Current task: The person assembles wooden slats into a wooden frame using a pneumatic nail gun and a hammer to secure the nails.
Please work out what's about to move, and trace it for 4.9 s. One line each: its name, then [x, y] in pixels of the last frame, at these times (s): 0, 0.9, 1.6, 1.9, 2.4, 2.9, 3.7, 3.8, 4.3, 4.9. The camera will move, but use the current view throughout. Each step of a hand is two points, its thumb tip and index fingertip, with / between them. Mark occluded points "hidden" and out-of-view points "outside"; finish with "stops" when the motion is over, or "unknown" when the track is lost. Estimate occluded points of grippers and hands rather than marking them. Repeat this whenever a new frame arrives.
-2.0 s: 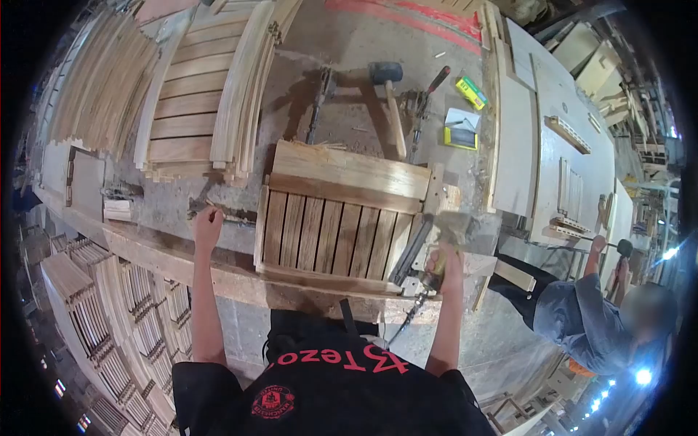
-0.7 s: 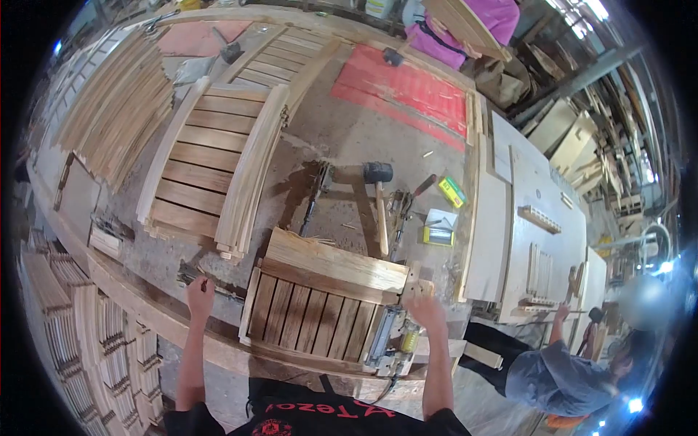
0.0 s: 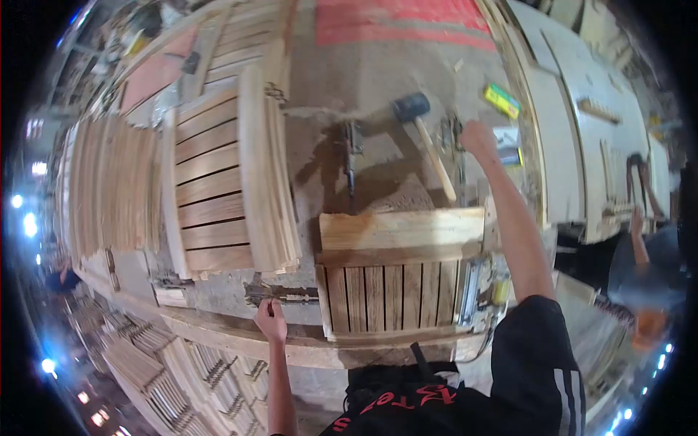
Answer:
pneumatic nail gun: [485, 289] [485, 293] [480, 291] [464, 295] [393, 289] [341, 293] [337, 296] [334, 293] [353, 359] [369, 367]
metal toggle clamp: [278, 294] [278, 301] [277, 303] [276, 304] [260, 311] [253, 316] stops
right hand: [465, 134]/[467, 136] [494, 290]/[492, 289] [478, 292]/[480, 295] [458, 294]/[461, 300] [391, 296]/[398, 297] [340, 297]/[350, 298] [338, 298]/[347, 297] [336, 295]/[345, 294] [367, 373]/[365, 354] [385, 379]/[379, 358]

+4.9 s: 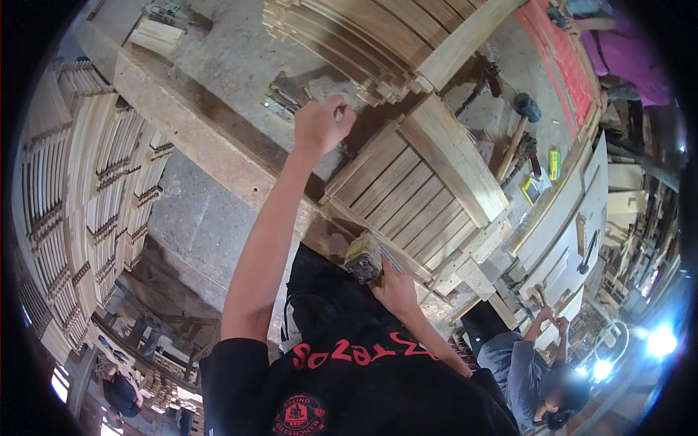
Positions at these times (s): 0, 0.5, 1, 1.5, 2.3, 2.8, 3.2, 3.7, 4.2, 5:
pneumatic nail gun: [366, 259] [392, 280] [407, 288] [419, 296] [459, 286] stops
metal toggle clamp: [291, 105] [303, 115] [313, 116] [313, 116] [316, 115] [302, 104] [297, 98] stops
left hand: [347, 109]/[341, 110] [347, 108]/[340, 105] [347, 107]/[337, 107] [346, 106]/[337, 106] [366, 128]/[360, 125] [354, 120]/[342, 120] [362, 115]/[351, 117] [362, 121]/[352, 120] stops
right hand: [372, 282]/[384, 254] [395, 302]/[409, 276] [410, 309]/[423, 287] [419, 317]/[432, 297] [471, 291]/[467, 293] [415, 167]/[415, 165] [402, 135]/[401, 139] [404, 135]/[399, 140] [403, 135]/[398, 140] [399, 135]/[403, 137]

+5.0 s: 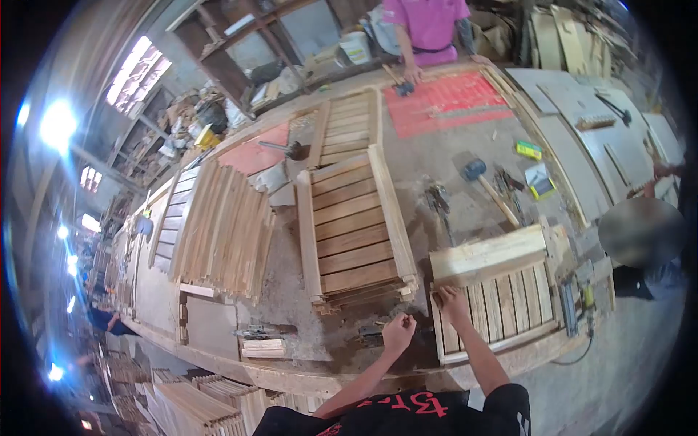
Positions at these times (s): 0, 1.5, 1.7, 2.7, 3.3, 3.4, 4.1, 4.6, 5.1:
slatted wooden panel: [496, 307] [496, 307] [495, 305] [499, 302] [312, 261] [184, 241] [173, 232] [172, 220] [181, 212]
left hand: [412, 317]/[407, 321] [449, 173]/[459, 189] [456, 300]/[443, 298] [492, 322]/[479, 332] [246, 330]/[260, 324] [162, 314]/[173, 306] [181, 256]/[171, 254] [173, 243]/[167, 240] [342, 331]/[362, 326]
right hand: [437, 296]/[440, 294] [538, 161]/[527, 171] [515, 242]/[519, 227] [529, 291]/[539, 275] [376, 208]/[395, 164] [167, 164]/[157, 120] [203, 242]/[200, 227] [392, 271]/[406, 255] [385, 267]/[406, 256]

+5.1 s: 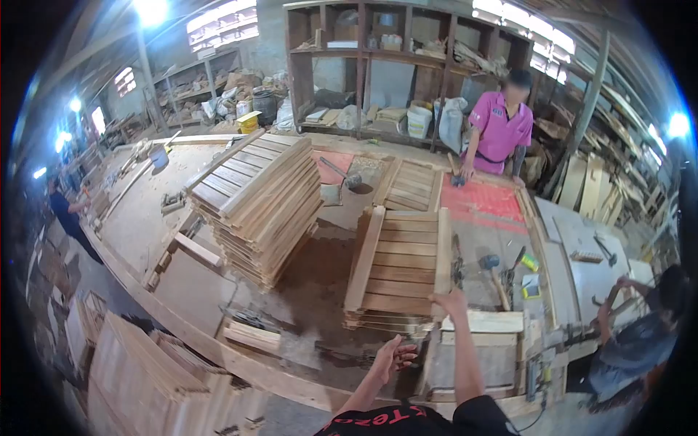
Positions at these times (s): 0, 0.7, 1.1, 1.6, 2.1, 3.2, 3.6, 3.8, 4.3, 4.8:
slatted wooden panel: [402, 262] [451, 361] [469, 366] stops
metal toggle clamp: [349, 358] [349, 358] [349, 358] [349, 358] [351, 362] [414, 354] hidden hidden hidden hidden
red-handled toggle clamp: [457, 269] [457, 269] [457, 269] [457, 269] [457, 269] [457, 269] [457, 269] [439, 276] [463, 271] [459, 276]
left hand: [394, 334]/[404, 337] [427, 368]/[416, 366] [455, 354]/[439, 355] [433, 377]/[425, 368] [324, 346]/[315, 352] [422, 363]/[416, 365] [478, 251]/[475, 256] [460, 234]/[450, 236] [471, 260]/[473, 267] [500, 279]/[495, 284]
right hand: [433, 299]/[447, 297] [509, 393]/[510, 382] [502, 389]/[506, 383] [500, 391]/[503, 383] [499, 389]/[502, 383] [502, 390]/[504, 384] [531, 269]/[534, 267] [521, 242]/[519, 247] [530, 267]/[523, 277] [547, 306]/[550, 301]

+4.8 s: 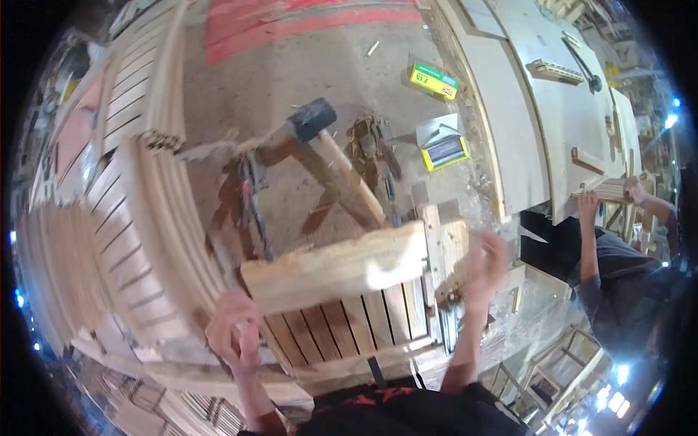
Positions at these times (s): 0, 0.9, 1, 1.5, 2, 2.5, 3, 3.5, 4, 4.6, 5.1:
pneumatic nail gun: [452, 319] [436, 310] [434, 313] [402, 323] [321, 332] [287, 344] [274, 343] [321, 390] [345, 393] [350, 391] [398, 377]
metal toggle clamp: hidden [231, 368] [230, 370] [226, 375] [207, 387] [201, 391] [198, 392] [201, 388] [202, 389] [219, 386] [229, 375]
left hand: [246, 307]/[250, 306] [229, 356]/[231, 357] [228, 358]/[230, 358] [226, 358]/[229, 358] [223, 360]/[226, 359] [222, 362]/[226, 362] [220, 362]/[225, 362] [229, 362]/[231, 362] [222, 360]/[225, 357] [222, 356]/[228, 356] [221, 352]/[228, 352]
right hand: [470, 248]/[482, 233] [435, 314]/[435, 317] [433, 318]/[433, 321] [400, 331]/[405, 339] [312, 345]/[325, 346] [281, 352]/[293, 352] [268, 352]/[279, 352] [329, 404]/[321, 388] [353, 408]/[351, 389] [362, 408]/[360, 387] [411, 394]/[409, 371]

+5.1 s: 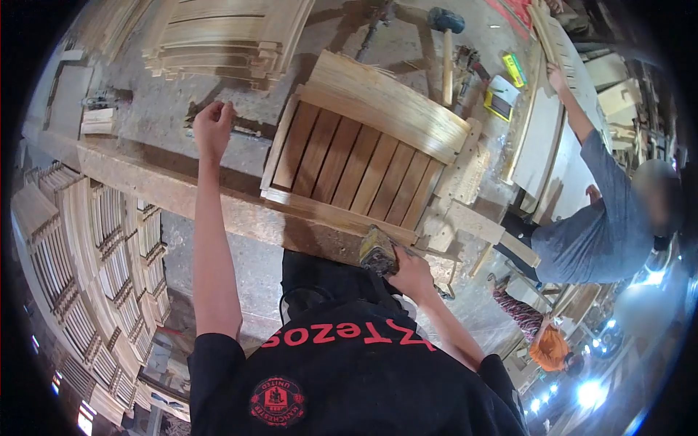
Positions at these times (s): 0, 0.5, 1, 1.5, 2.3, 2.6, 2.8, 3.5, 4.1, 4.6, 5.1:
pneumatic nail gun: [378, 253] [396, 261] [415, 264] [436, 240] [392, 143] [371, 134] [378, 137] [404, 168] [469, 233] [479, 225] [479, 225]
metal toggle clamp: [224, 123] [234, 123] [236, 123] [231, 121] [203, 119] [197, 120] [194, 121] [196, 120] [216, 106] stops
red-handled toggle clamp: [378, 22] [378, 22] [378, 22] [378, 22] [378, 22] [378, 22] [378, 22] [378, 22] [378, 22] [388, 11] [425, 0]
red-handled toggle clamp: [469, 66] [469, 66] [469, 66] [469, 66] [469, 66] [469, 66] [469, 66] [469, 66] [469, 66] [472, 68] [492, 63]
left hand: [230, 103]/[232, 113] [228, 101]/[231, 111] [228, 103]/[231, 113] [243, 115]/[236, 120] [240, 110]/[235, 115] [239, 110]/[234, 114] [237, 108]/[233, 114] [235, 108]/[233, 112] [207, 159]/[195, 151] [375, 15]/[387, 30] [347, 70]/[335, 76]
right hand: [387, 275]/[397, 247] [403, 282]/[415, 259] [418, 279]/[429, 266] [431, 247]/[431, 252] [391, 135]/[390, 148] [368, 130]/[372, 142] [377, 130]/[379, 144] [407, 161]/[404, 174] [491, 229]/[481, 230] [507, 96]/[483, 95] [417, 128]/[449, 118]

